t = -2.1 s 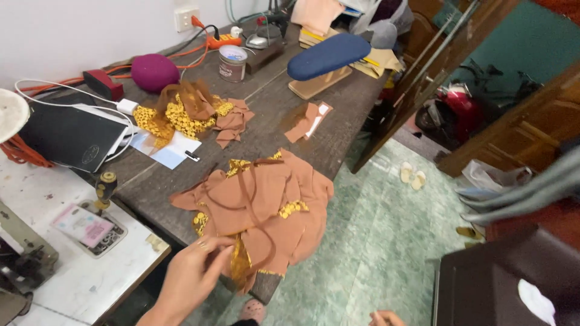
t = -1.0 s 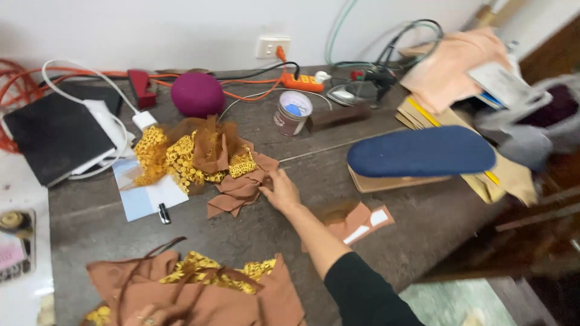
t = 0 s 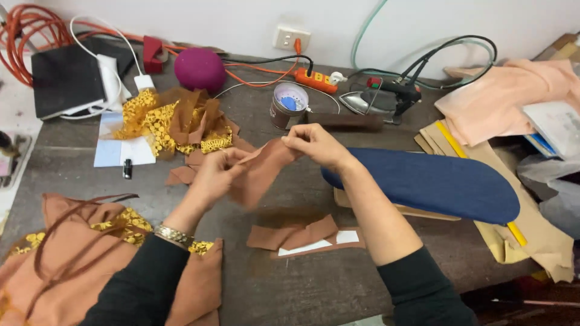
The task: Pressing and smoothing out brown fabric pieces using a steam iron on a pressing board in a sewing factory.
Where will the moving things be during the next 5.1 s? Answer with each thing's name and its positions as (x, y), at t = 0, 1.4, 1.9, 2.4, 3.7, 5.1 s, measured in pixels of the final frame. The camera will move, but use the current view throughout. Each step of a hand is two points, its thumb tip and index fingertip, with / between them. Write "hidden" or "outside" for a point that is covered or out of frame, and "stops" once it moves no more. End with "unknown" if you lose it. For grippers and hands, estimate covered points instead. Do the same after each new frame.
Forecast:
long wide brown fabric panel: hidden hidden (206, 170) (199, 168) (241, 122) (268, 119)
pointed brown fabric scrap: (261, 170) (268, 181) (268, 179) (259, 160) stops
small brown fabric scrap: hidden (241, 155) (269, 158) (252, 133) (264, 138) (264, 138)
left hand: (248, 167)/(255, 158) (224, 160)/(224, 154) (203, 169)/(204, 164) (191, 174)/(186, 170) (234, 150)/(218, 154) (176, 143)/(175, 139)
right hand: (281, 143)/(284, 151) (246, 155)/(245, 149) (273, 166)/(271, 160) (255, 137)/(253, 133) (281, 57)/(273, 60) (355, 79)/(354, 89)

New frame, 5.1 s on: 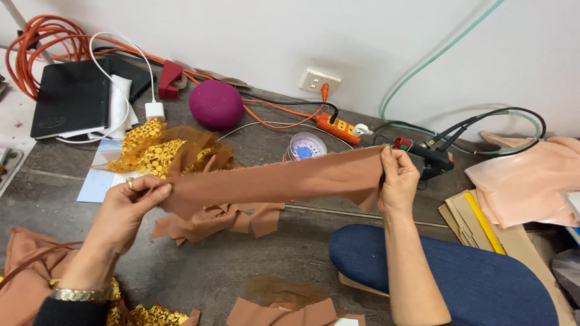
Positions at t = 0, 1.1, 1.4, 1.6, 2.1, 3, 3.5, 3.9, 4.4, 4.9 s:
long wide brown fabric panel: (276, 183) (319, 236) (379, 292) (431, 308) (440, 271) (446, 276) (401, 247) (410, 244) stops
notched brown fabric piece: hidden hidden hidden hidden hidden hidden hidden (219, 208) (221, 204) (233, 155)
left hand: (167, 191)/(167, 186) (198, 211)/(200, 220) (273, 239)/(272, 243) (352, 246)/(346, 256) (375, 226)/(354, 238) (380, 229)/(369, 218) (260, 256)/(254, 253) (180, 251)/(179, 247) (156, 232)/(156, 228) (174, 181)/(173, 177)
right hand: (386, 149)/(383, 159) (456, 249)/(452, 248) (534, 309)/(530, 316) (567, 304)/(561, 305) (531, 270)/(526, 273) (523, 273)/(528, 264) (472, 247)/(469, 238) (301, 244)/(299, 249) (233, 184)/(238, 186) (252, 136)/(254, 135)

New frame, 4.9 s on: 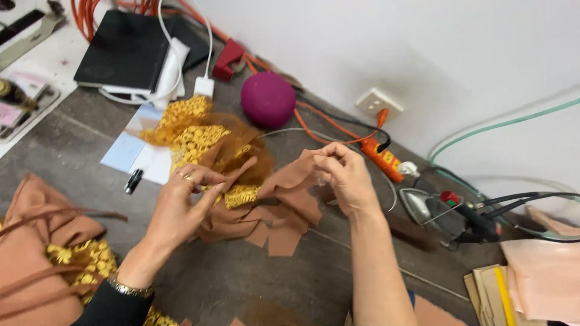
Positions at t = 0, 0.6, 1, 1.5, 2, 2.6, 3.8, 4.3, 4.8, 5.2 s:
notched brown fabric piece: (292, 177) (355, 175) (367, 230) (339, 221) (334, 218) (306, 232) outside outside outside outside
left hand: (222, 189)/(222, 184) (299, 218)/(295, 173) (312, 228)/(320, 218) (279, 195)/(276, 184) (211, 216)/(210, 208) (250, 256)/(251, 248) outside outside outside outside
right hand: (316, 160)/(317, 159) (405, 164)/(405, 164) (408, 176)/(408, 176) (398, 184)/(400, 186) (387, 180)/(392, 185) (371, 214)/(373, 215) outside outside outside outside

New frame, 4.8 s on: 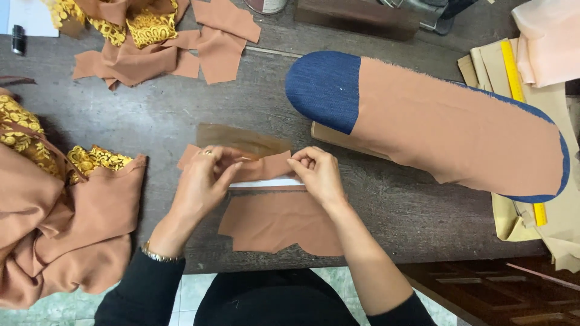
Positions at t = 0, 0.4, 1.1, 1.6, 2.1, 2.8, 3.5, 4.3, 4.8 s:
notched brown fabric piece: (281, 222) (281, 222) (281, 222) (281, 222) (281, 222) (281, 222) (292, 236) (294, 240) (289, 235)
narrow brown fabric strip: (249, 166) (244, 159) (287, 220) (279, 220) (286, 218) stops
left hand: (240, 166)/(239, 156) (278, 165)/(283, 141) (248, 221)/(238, 223) (209, 216)/(214, 216) (228, 223)/(225, 214) (206, 217)/(208, 213) (243, 251)/(236, 253) (234, 252)/(223, 266) (232, 215)/(225, 215)
right hand: (291, 164)/(292, 161) (290, 157)/(287, 152) (341, 214)/(339, 212) (350, 211)/(341, 215) (342, 224)/(349, 219) (345, 227)/(349, 219) (359, 225)/(354, 224) (358, 227)/(355, 225) (346, 230)/(353, 224)

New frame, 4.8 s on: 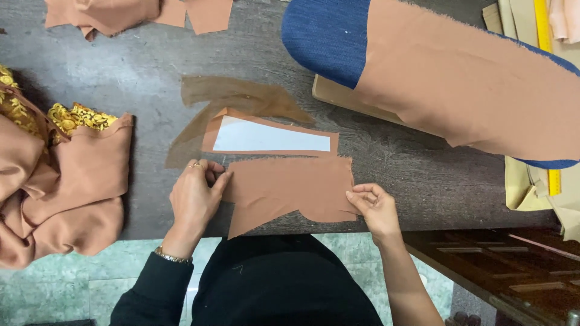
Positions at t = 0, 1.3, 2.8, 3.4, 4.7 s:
narrow brown fabric strip: (288, 181) (291, 181) (187, 44) (193, 41) (193, 41)
white paper pattern: (269, 137) (269, 137) (266, 138) (268, 138) (266, 182)
left hand: (227, 177)/(220, 177) (228, 178)/(221, 178) (183, 85)/(170, 37) (231, 153)/(228, 132) (250, 181)/(252, 190)
right hand: (348, 195)/(355, 190) (347, 194)/(353, 189) (310, 152)/(310, 136) (310, 149)/(310, 135) (313, 190)/(311, 194)

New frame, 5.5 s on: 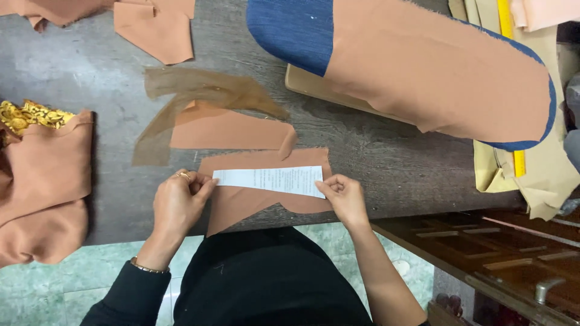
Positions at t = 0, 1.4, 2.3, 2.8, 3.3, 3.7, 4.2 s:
white paper pattern: (269, 180) (268, 183) (253, 162) (144, 111) (93, 84) (180, 86) (62, 71)
tapered brown fabric cutout: (231, 131) (231, 131) (231, 131) (179, 104) (177, 59) (198, 61) (198, 61)
sheer brown mesh scraps: (195, 93) (195, 93) (195, 93) (169, 66) (172, 64) (175, 57) (175, 57)
left hand: (214, 185)/(208, 189) (222, 183)/(218, 177) (251, 166)/(242, 165) (139, 121)/(135, 135) (90, 91)/(110, 98) (168, 96)/(169, 105) (53, 72)/(67, 80)
right hand: (317, 184)/(321, 186) (317, 187)/(317, 184) (292, 154)/(292, 150) (219, 87)/(212, 84) (195, 23)/(192, 22) outside outside

